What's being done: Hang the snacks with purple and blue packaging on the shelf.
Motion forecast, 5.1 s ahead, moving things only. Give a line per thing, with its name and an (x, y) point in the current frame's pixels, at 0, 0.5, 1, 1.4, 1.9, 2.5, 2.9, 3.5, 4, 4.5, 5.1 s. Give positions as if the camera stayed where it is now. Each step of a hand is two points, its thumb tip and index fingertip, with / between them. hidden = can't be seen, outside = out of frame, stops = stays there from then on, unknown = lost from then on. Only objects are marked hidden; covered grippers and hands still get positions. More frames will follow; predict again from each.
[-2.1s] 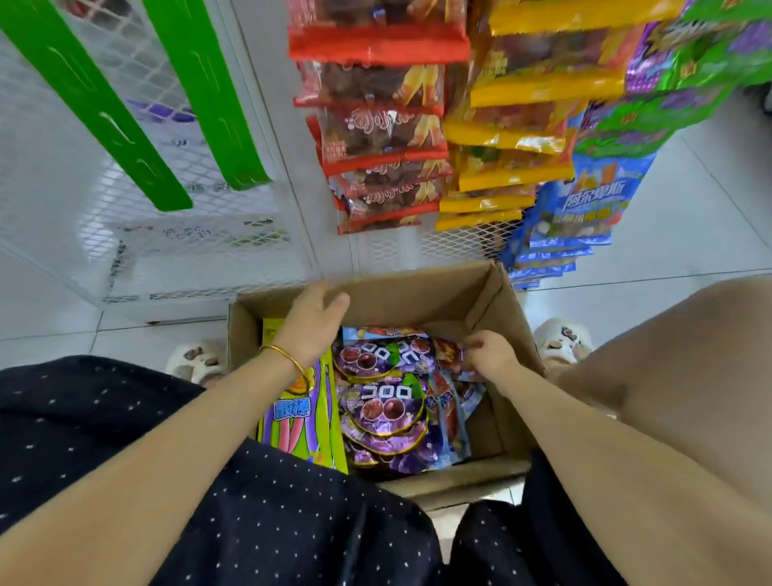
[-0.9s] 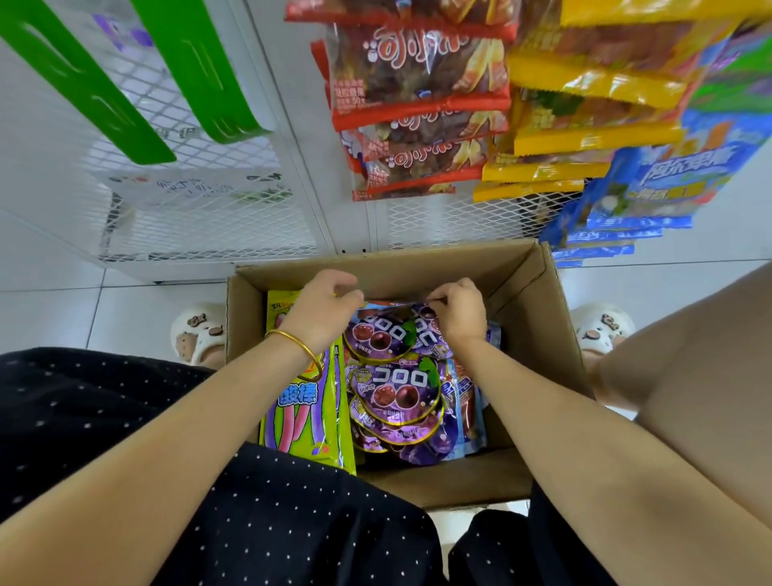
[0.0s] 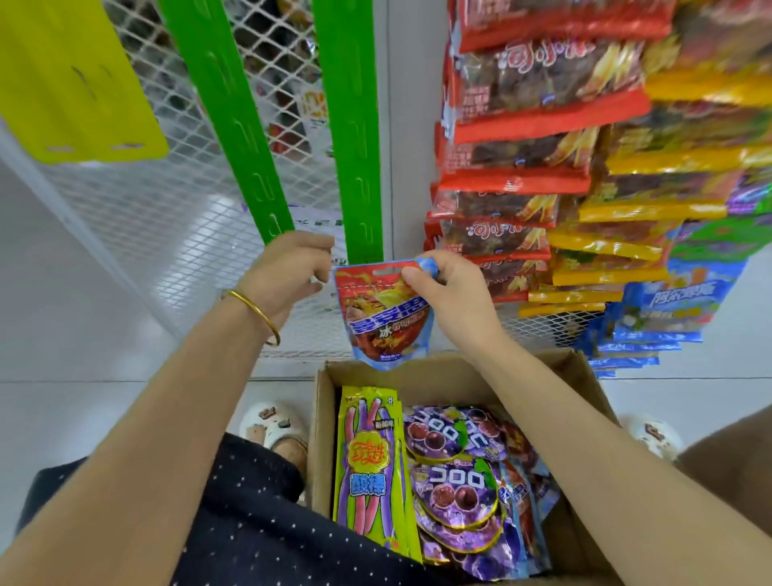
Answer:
blue and red candy pouch: (386, 312) (379, 286) (369, 279) (373, 286) (383, 279) (383, 279) (383, 279) (383, 279) (383, 279) (383, 279) hidden
blue and red candy pouch: (521, 440) (521, 440) (521, 440) (521, 440) (521, 440) (521, 440) (523, 439) (524, 424) (486, 379) (412, 343) (370, 249)
left hand: (334, 269)/(344, 244) (376, 210)/(362, 233) (379, 215)/(372, 227) (374, 226)/(374, 243) (372, 232)/(378, 230) (440, 383)/(430, 357) (443, 391)/(436, 366) (456, 387)/(449, 366) (446, 366)/(449, 364) (404, 301)/(409, 298) (372, 146)/(344, 179)
right hand: (404, 266)/(408, 279) (398, 239)/(401, 250) (400, 219)/(398, 231) (403, 238)/(406, 247) (413, 304)/(422, 276) (541, 444)/(545, 438) (525, 451)/(549, 451) (536, 417)/(544, 424) (541, 381)/(557, 386) (416, 306)/(426, 303) (399, 219)/(390, 178)

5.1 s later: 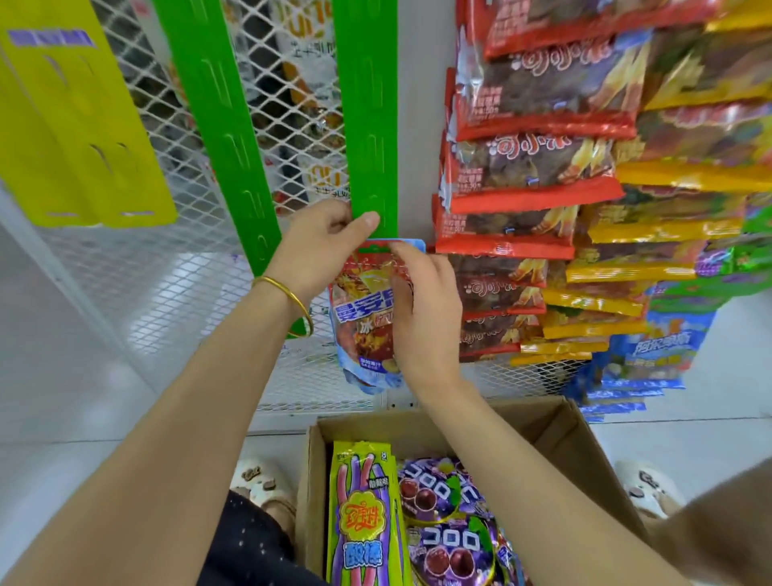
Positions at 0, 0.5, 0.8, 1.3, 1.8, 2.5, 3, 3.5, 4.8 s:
blue and red candy pouch: (372, 308) (377, 323) stops
purple grape gummy pouch: (450, 552) (450, 552) (450, 552) (449, 552) (464, 542) (379, 446) (296, 373) (302, 371) (294, 353)
left hand: (375, 213)/(348, 244) (366, 240)/(358, 268) (344, 281)/(334, 240) (382, 395)/(386, 370) (395, 404)/(400, 387) (380, 408)/(351, 413) (266, 289)/(248, 282) (292, 294)/(279, 297) (264, 334)/(254, 319)
right hand: (400, 279)/(392, 242) (398, 302)/(389, 267) (450, 358)/(439, 328) (468, 529)/(483, 515) (493, 515)/(494, 521) (398, 414)/(398, 411) (304, 322)/(309, 329) (309, 321)/(314, 302) (403, 451)/(368, 423)

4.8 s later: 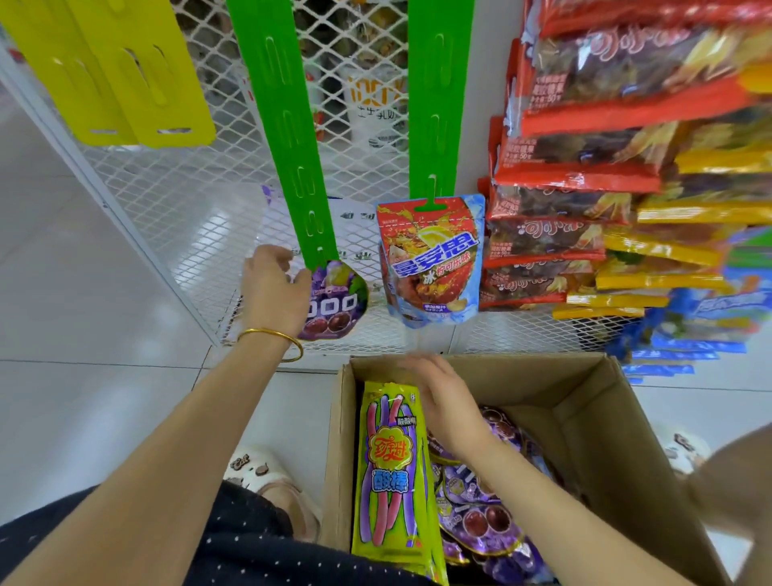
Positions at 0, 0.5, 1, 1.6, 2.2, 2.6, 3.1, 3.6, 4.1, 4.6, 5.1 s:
purple grape gummy pouch: (453, 435) (453, 435) (450, 429) (427, 383) (325, 280) (322, 302) (324, 269) stops
purple grape gummy pouch: (502, 427) (502, 427) (502, 427) (502, 427) (502, 427) (502, 427) (502, 427) (502, 427) (487, 427) (497, 432) (434, 374)
left hand: (302, 269)/(291, 255) (414, 385)/(412, 371) (415, 381)/(412, 369) (314, 221)/(287, 209) (312, 191)/(297, 208) (303, 195)/(293, 211) (311, 266)/(298, 256) (415, 361)/(416, 354) (420, 372)/(424, 367) (479, 401)/(478, 379) (405, 384)/(415, 354)
right hand: (434, 393)/(401, 364) (493, 454)/(500, 437) (462, 423)/(466, 431) (449, 373)/(417, 348) (353, 263)/(334, 224) (352, 282)/(332, 247) (450, 384)/(423, 363) (484, 451)/(509, 430) (506, 429)/(507, 422) (483, 382)/(478, 378) (486, 352)/(487, 359)

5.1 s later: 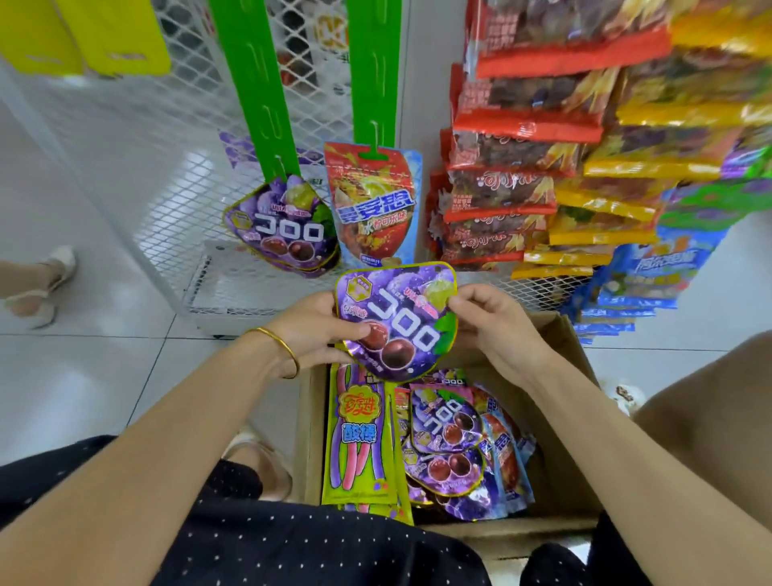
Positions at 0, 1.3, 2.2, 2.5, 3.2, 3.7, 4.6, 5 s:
purple grape gummy pouch: (397, 319) (287, 214) (279, 215) (278, 210) (270, 188) (270, 188) (270, 188) hidden
purple grape gummy pouch: (444, 418) (444, 418) (444, 418) (444, 418) (444, 418) (438, 414) (349, 282) (281, 164)
left hand: (371, 333)/(381, 306) (267, 78)/(267, 121) (254, 84)/(253, 120) (247, 116)/(252, 145) (398, 343)/(407, 331) (404, 341)/(412, 334) (342, 233)/(343, 227) (227, 54)/(239, 85)
right hand: (446, 302)/(447, 308) (318, 172)/(289, 137) (308, 170)/(280, 138) (314, 195)/(284, 155) (477, 411)/(476, 414) (463, 405)/(468, 401) (375, 273)/(392, 224) (319, 153)/(278, 107)

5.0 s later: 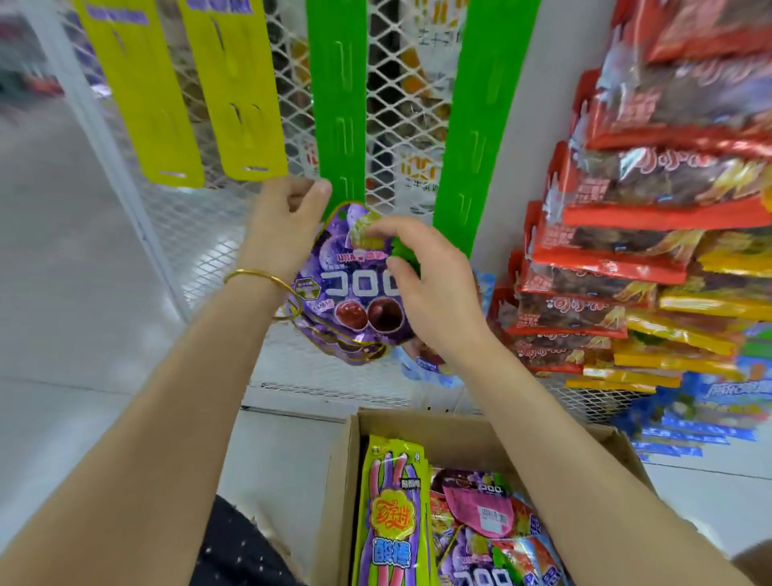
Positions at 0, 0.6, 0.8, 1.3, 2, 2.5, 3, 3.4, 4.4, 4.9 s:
purple grape gummy pouch: (358, 275) (344, 251) (344, 250) (339, 266) stops
blue and red candy pouch: (531, 562) (531, 562) (531, 562) (531, 562) (531, 562) (531, 562) (570, 576) (557, 522) (486, 298) (470, 271)
left hand: (324, 179)/(327, 201) (339, 152)/(328, 184) (336, 152)/(327, 183) (330, 157)/(318, 196) (344, 282)/(330, 249) (474, 446)/(478, 415) (459, 452)/(462, 427) (484, 449)/(485, 427) (449, 169)/(445, 160) (471, 162)/(456, 193)
right hand: (396, 268)/(365, 228) (390, 247)/(359, 181) (392, 243)/(359, 178) (382, 254)/(354, 186) (450, 325)/(421, 277) (556, 532)/(543, 518) (522, 548)/(531, 546) (532, 500)/(535, 506) (510, 252)/(497, 231) (502, 227)/(493, 196)

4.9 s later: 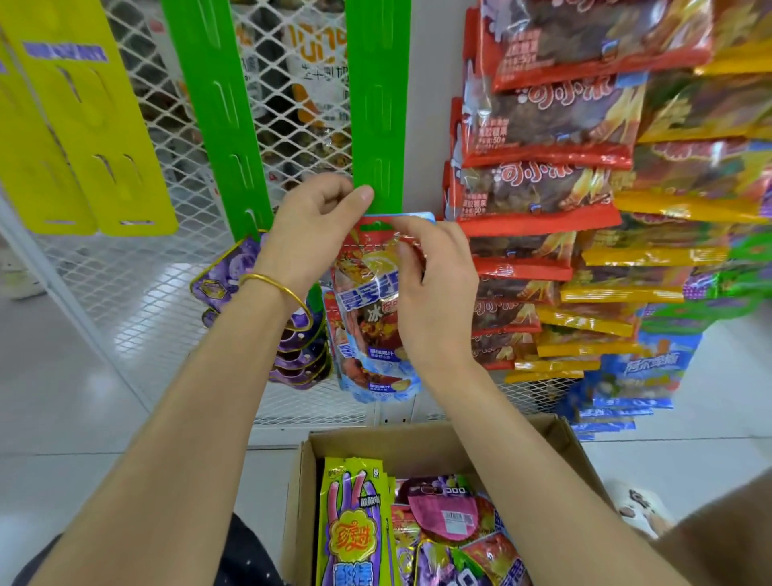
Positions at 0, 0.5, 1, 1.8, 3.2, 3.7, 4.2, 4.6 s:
blue and red candy pouch: (376, 290) (379, 312) (358, 301) (358, 301) hidden hidden hidden hidden
blue and red candy pouch: (498, 561) (498, 561) (498, 561) (523, 582) (376, 248) (363, 279) (344, 272) (344, 272)
left hand: (369, 185)/(356, 217) (357, 223)/(369, 215) (452, 439)/(459, 416) (446, 459)/(459, 439) (375, 123)/(361, 153) (361, 160)/(364, 167) (439, 382)/(444, 361) (475, 469)/(474, 456)
right hand: (406, 244)/(395, 215) (411, 289)/(402, 256) (494, 487)/(484, 471) (511, 544)/(516, 543) (410, 188)/(397, 154) (397, 222)/(388, 199) (500, 404)/(488, 386) (506, 540)/(511, 525)

